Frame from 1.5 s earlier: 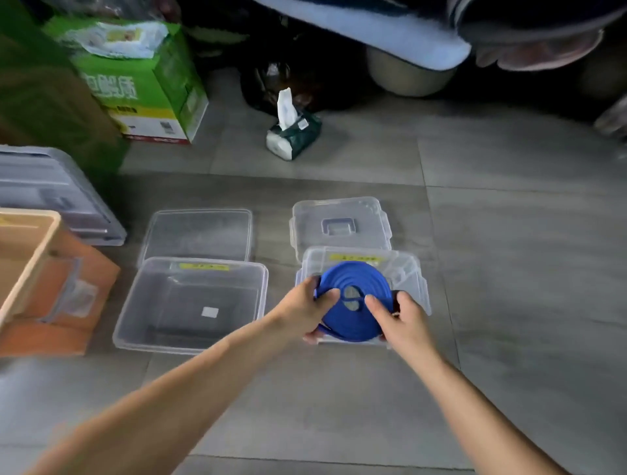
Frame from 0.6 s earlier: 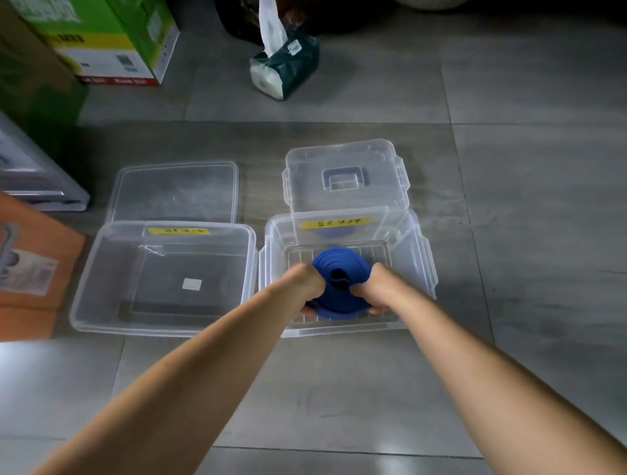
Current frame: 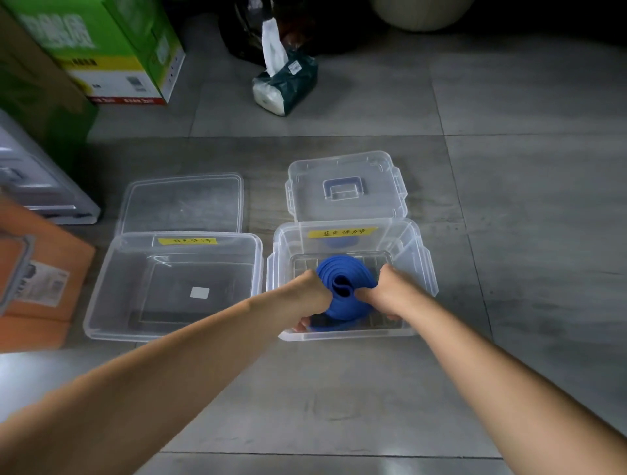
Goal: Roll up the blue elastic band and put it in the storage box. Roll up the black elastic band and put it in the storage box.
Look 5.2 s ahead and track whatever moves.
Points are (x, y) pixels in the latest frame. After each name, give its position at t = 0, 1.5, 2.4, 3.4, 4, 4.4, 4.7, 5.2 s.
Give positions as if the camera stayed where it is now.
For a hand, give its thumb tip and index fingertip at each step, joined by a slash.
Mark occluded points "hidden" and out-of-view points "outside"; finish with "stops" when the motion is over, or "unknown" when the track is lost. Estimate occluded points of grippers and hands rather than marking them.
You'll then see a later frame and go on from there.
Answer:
rolled blue elastic band: (344, 288) (374, 285) (374, 285) hidden hidden hidden hidden hidden

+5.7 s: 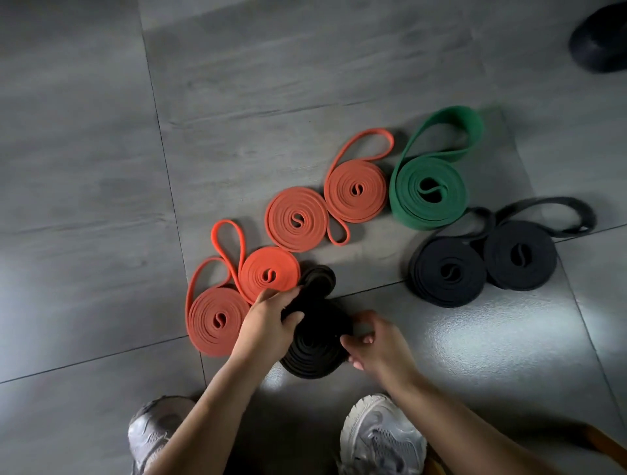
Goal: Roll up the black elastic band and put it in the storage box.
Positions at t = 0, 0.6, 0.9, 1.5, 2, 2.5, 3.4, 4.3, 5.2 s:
rolled black elastic band: (316, 338) (324, 273) (324, 273) (324, 273) (324, 273) (324, 273) hidden hidden hidden
rolled black elastic band: (448, 271) (448, 271) (448, 271) (455, 277) (537, 258) (519, 263) (315, 350) (310, 347) (318, 333)
left hand: (299, 311)/(297, 282) (299, 275)/(287, 290) (342, 248)/(333, 243) (433, 257)/(422, 250) (518, 234)/(504, 223) (504, 232)/(484, 215) (297, 319)/(301, 318) (287, 315)/(279, 298) (279, 304)/(297, 301)
right hand: (339, 337)/(343, 329) (442, 278)/(445, 275) (478, 275)/(476, 274) (487, 270)/(483, 277) (569, 241)/(574, 262) (528, 259)/(525, 269) (329, 352)/(342, 349) (296, 321)/(290, 292) (320, 315)/(332, 283)

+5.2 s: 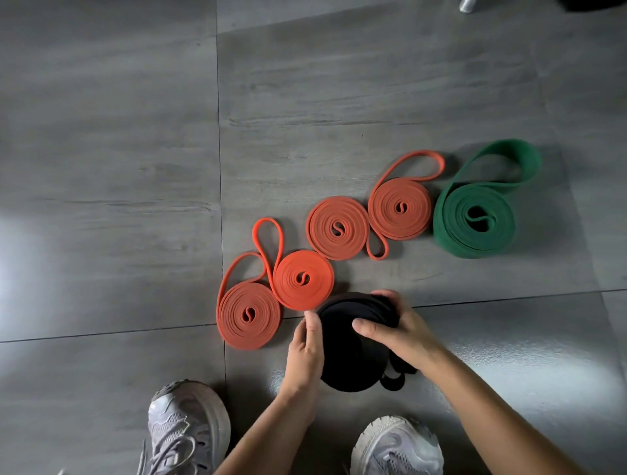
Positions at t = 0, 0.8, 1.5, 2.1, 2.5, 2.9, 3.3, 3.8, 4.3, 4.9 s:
rolled black elastic band: (353, 343) (382, 311) hidden hidden hidden hidden hidden hidden outside outside
left hand: (317, 308)/(330, 308) (378, 279)/(360, 264) unknown
right hand: (354, 326)/(366, 296) (389, 307)/(404, 275) unknown

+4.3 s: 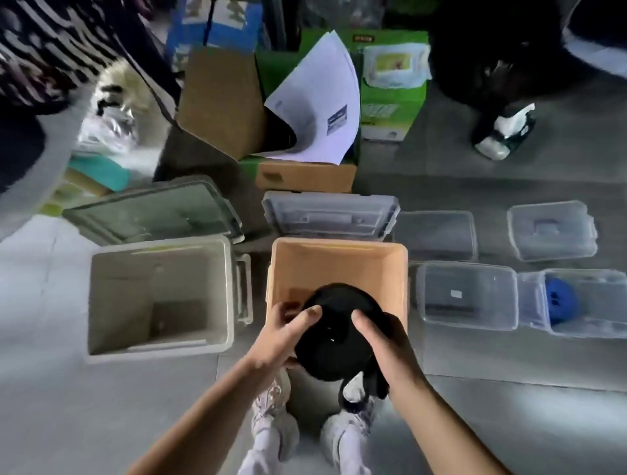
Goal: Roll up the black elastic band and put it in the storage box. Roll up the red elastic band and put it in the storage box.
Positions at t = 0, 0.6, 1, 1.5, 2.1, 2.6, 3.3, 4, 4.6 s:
rolled black elastic band: (336, 332) (326, 284) (326, 286) (325, 276) (328, 278) (328, 278) hidden hidden hidden
left hand: (320, 309)/(318, 304) (321, 271)/(324, 277) (321, 273)/(324, 279) (320, 261)/(320, 268) (315, 276)/(301, 261) (304, 400)/(310, 389) unknown
right hand: (350, 311)/(348, 323) (331, 273)/(341, 274) (331, 277)/(352, 264) (330, 267)/(346, 257) (352, 291)/(363, 281) outside unknown

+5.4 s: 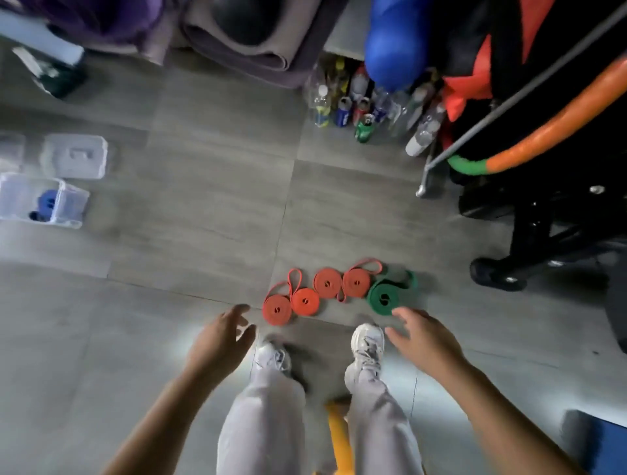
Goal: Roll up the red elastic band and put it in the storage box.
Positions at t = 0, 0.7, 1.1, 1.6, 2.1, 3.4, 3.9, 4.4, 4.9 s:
rolled bright orange-red elastic band: (306, 302) (306, 302) (305, 303) (279, 313) (278, 314) (331, 291) (330, 290) stops
left hand: (254, 325)/(250, 305) (290, 306)/(291, 303) (294, 298)/(294, 291) (268, 304)/(269, 296) (270, 309)/(265, 295) (325, 283)/(312, 272) (323, 282)/(321, 267) (328, 282)/(327, 262) (328, 283)/(322, 268)
right hand: (386, 326)/(392, 308) (309, 303)/(308, 293) (305, 305)/(306, 292) (278, 315)/(280, 305) (281, 312)/(287, 299) (330, 284)/(338, 271) (331, 283)/(338, 275) (332, 289)/(338, 286) (352, 281)/(358, 274)

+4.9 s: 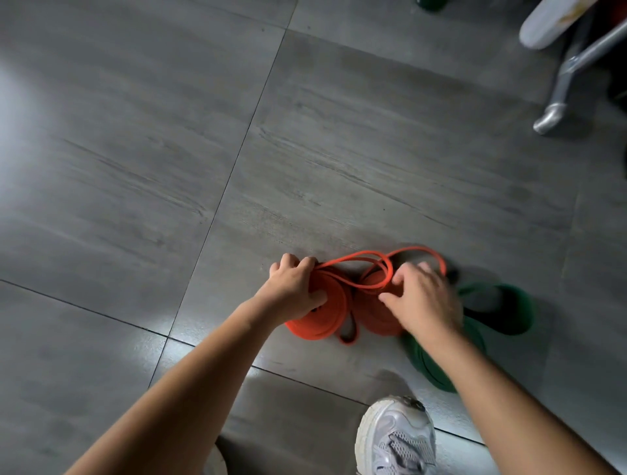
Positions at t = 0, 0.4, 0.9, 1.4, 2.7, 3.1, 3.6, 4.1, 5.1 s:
rolled bright orange-red elastic band: (316, 306) (313, 314) (310, 322) (304, 316) (297, 295) (295, 289) (288, 288) (286, 293) (280, 295)
rolled red elastic band: (379, 305) (385, 302) (389, 302) (319, 379) (323, 322) (323, 317) (317, 318) (319, 317) (308, 316)
left hand: (322, 293)/(314, 259) (313, 302)/(297, 272) (303, 306)/(285, 298) (291, 286)/(289, 299) (317, 318)/(293, 288) (318, 316)/(293, 285) (311, 317)/(273, 291) (301, 337)/(279, 309) (281, 314)/(274, 307)
right hand: (377, 295)/(394, 280) (385, 308)/(384, 260) (387, 308)/(396, 289) (325, 388)/(324, 357) (323, 325)/(349, 307) (320, 320)/(344, 307) (321, 326)/(339, 294) (326, 343)/(348, 302) (338, 311)/(351, 304)

